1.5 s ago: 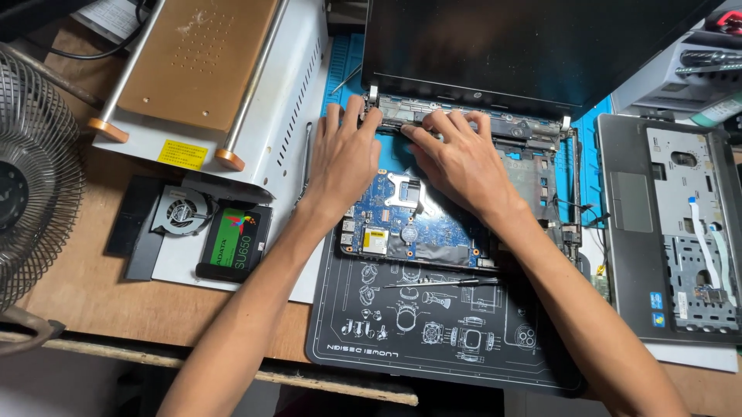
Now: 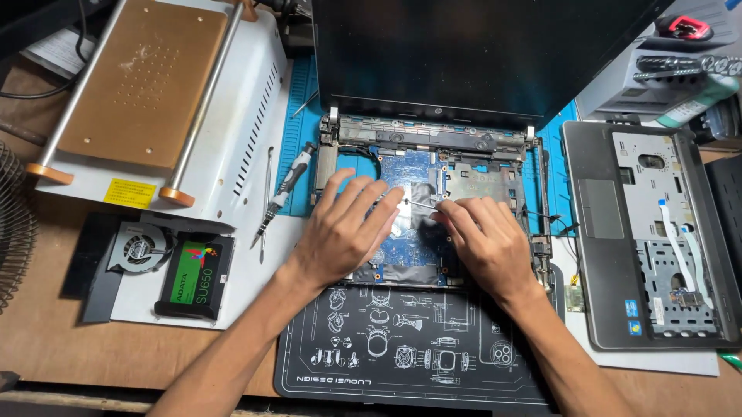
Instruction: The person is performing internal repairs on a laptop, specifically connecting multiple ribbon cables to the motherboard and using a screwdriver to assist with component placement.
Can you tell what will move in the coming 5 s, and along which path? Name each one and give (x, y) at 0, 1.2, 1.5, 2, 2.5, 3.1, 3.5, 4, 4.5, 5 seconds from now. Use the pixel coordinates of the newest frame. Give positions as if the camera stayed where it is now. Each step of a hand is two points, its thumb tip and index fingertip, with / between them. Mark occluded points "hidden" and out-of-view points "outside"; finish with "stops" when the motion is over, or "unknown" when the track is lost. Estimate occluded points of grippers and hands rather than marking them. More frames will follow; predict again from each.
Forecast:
thin black screwdriver with blue cap: (438, 208) (452, 199) (448, 199) (446, 200) (446, 199) (443, 200) (475, 184) (464, 164) (306, 167) (307, 172)
left hand: (390, 208)/(401, 192) (369, 181)/(370, 175) (376, 186)/(373, 180) (371, 184)/(370, 179) (370, 182)/(370, 179) (373, 186)/(371, 176) (285, 140)/(334, 150) (263, 135)/(325, 145) (259, 136)/(323, 146) (257, 134)/(326, 145)
right hand: (443, 213)/(440, 205) (461, 200)/(461, 194) (460, 203)/(460, 197) (458, 202)/(457, 196) (458, 201)/(457, 196) (456, 201)/(455, 196) (484, 195)/(480, 183) (476, 140)/(523, 104) (321, 166)/(333, 146) (288, 195)/(328, 149)

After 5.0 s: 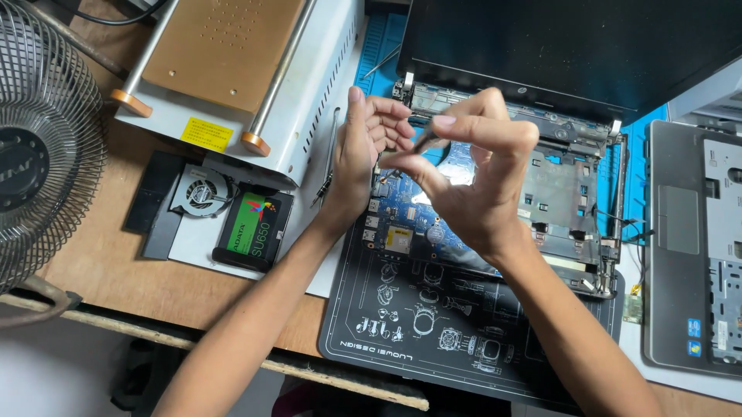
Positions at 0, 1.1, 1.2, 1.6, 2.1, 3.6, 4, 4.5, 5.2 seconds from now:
thin black screwdriver with blue cap: (422, 141) (401, 133) (400, 134) (413, 141) (504, 153) (448, 306) stops
small green wireless card: (633, 308) (633, 308) (633, 308) (633, 308) hidden hidden (596, 169) (466, 163) (459, 162)
thin black antenna cable with tape tabs: (632, 229) (632, 229) (632, 229) (632, 229) hidden (647, 221) (560, 239) (468, 187) (493, 176)
left hand: (349, 94)/(410, 116) (357, 94)/(412, 117) (359, 95)/(412, 121) (358, 100)/(412, 120) (366, 106)/(418, 126) (596, 230)/(587, 234) (499, 163)/(505, 166) (453, 147)/(456, 123) (444, 178)/(459, 140)
right hand: (384, 164)/(454, 118) (415, 131)/(437, 99) (412, 135)/(437, 103) (408, 145)/(463, 120) (550, 232)/(541, 180) (666, 246)/(663, 244) (588, 190)/(589, 185) (513, 203)/(495, 202) (532, 194)/(505, 183)

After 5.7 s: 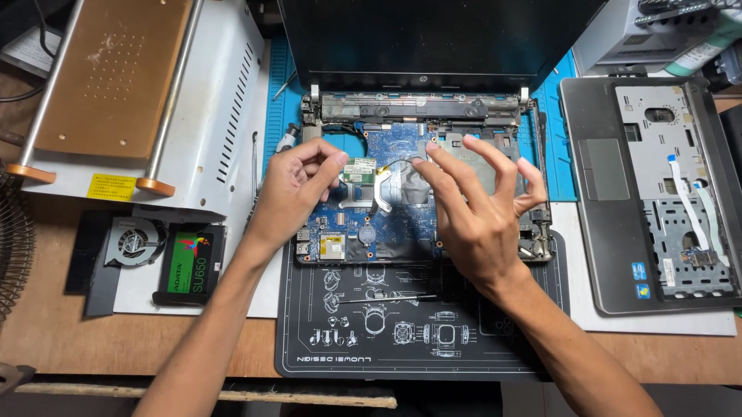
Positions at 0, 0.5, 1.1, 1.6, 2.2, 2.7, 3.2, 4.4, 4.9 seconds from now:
small green wireless card: (359, 173) (356, 190) (341, 204) (330, 218) (334, 219) (329, 218) (332, 218) hidden hidden
thin black antenna cable with tape tabs: (412, 162) (489, 237) (479, 243) (473, 239) (472, 241) hidden hidden (416, 216) (414, 211)
left hand: (343, 158)/(351, 166) (350, 172)/(345, 188) (327, 174)/(334, 176) (325, 204)/(328, 169) (335, 222)/(334, 181) (333, 217)/(334, 179) (329, 215)/(332, 181) (346, 214)/(353, 213) (356, 222)/(367, 221)
right hand: (444, 166)/(418, 165) (371, 216)/(361, 204) (361, 215)/(351, 212) (352, 224)/(341, 221) (356, 229)/(340, 226) (337, 271)/(331, 225) (339, 266)/(326, 229) (426, 231)/(424, 217) (437, 225)/(427, 221)

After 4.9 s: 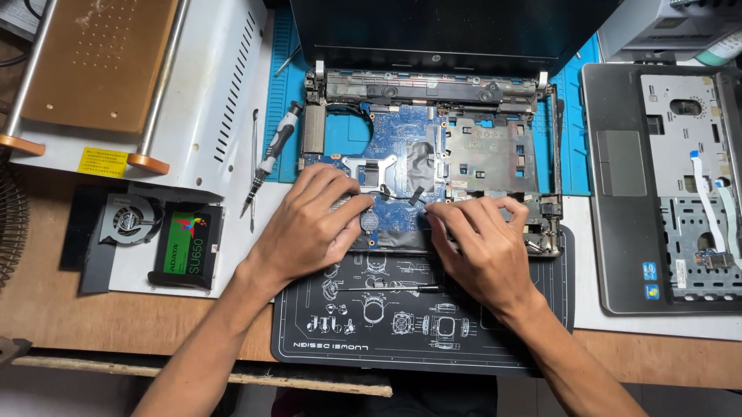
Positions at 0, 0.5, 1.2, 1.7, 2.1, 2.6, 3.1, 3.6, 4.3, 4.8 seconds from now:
thin black antenna cable with tape tabs: (417, 199) (410, 222) (404, 238) (417, 207) (416, 205) stops
left hand: (357, 208)/(368, 208) (353, 211)/(367, 210) (353, 216)/(367, 215) (350, 206)/(368, 201) (350, 202)/(367, 194) (380, 199)/(383, 190) (375, 210)/(376, 203) (368, 215)/(369, 212) (387, 224)/(385, 207) (410, 241)/(411, 211)
right hand: (440, 214)/(430, 210) (442, 226)/(431, 234) (426, 245)/(424, 246) (444, 215)/(434, 218) (435, 217)/(422, 215) (432, 217)/(413, 212) (426, 217)/(411, 211) (422, 221)/(410, 210) (434, 226)/(442, 199) (414, 244)/(426, 202)

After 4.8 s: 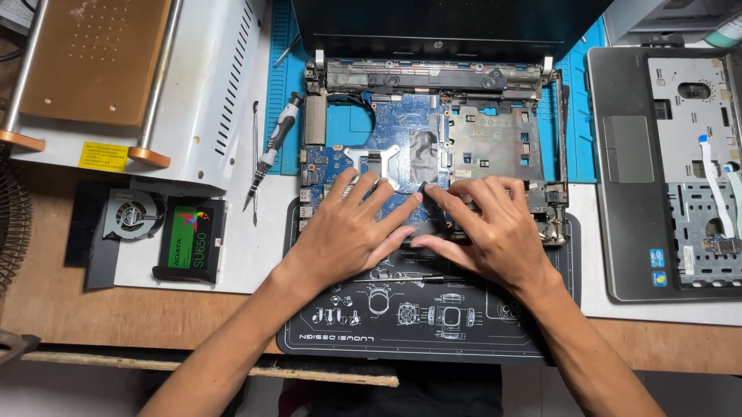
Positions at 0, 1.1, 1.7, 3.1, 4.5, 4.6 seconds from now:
thin black antenna cable with tape tabs: (422, 191) (436, 204) (436, 203) (434, 198) stops
left hand: (413, 232)/(413, 202) (419, 234)/(421, 205) (420, 234)/(425, 206) (423, 239)/(428, 211) (423, 245)/(432, 232) (429, 249)/(434, 231)
right hand: (417, 235)/(428, 192) (468, 230)/(461, 229) (458, 227)/(455, 232) (433, 248)/(444, 204) (486, 240)/(496, 211) (545, 231)/(563, 198)

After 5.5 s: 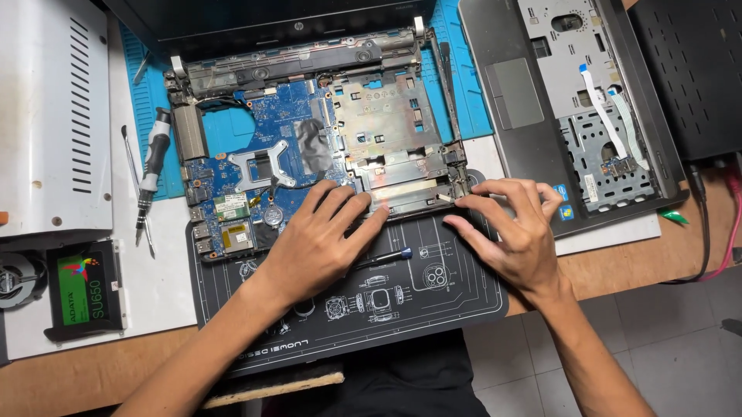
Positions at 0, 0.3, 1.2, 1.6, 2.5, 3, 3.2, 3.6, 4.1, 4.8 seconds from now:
thin black antenna cable with tape tabs: (388, 215) (388, 218) (367, 224) (365, 224) (352, 213) (345, 195) (343, 193) (339, 191) (336, 190) (330, 186)
left hand: (374, 227)/(382, 211) (366, 225)/(371, 215) (363, 224)/(357, 217) (364, 226)/(354, 225) (356, 229)/(336, 218) (355, 233)/(341, 222) (351, 233)/(340, 224) (345, 227)/(338, 228) (348, 224)/(339, 218) (215, 146)/(213, 154)
right hand: (453, 214)/(459, 203) (453, 209)/(452, 205) (388, 227)/(381, 220) (381, 222)/(373, 219) (382, 224)/(371, 220) (378, 227)/(358, 220) (365, 231)/(354, 221) (357, 231)/(357, 221) (351, 239)/(358, 217) (379, 222)/(379, 177)

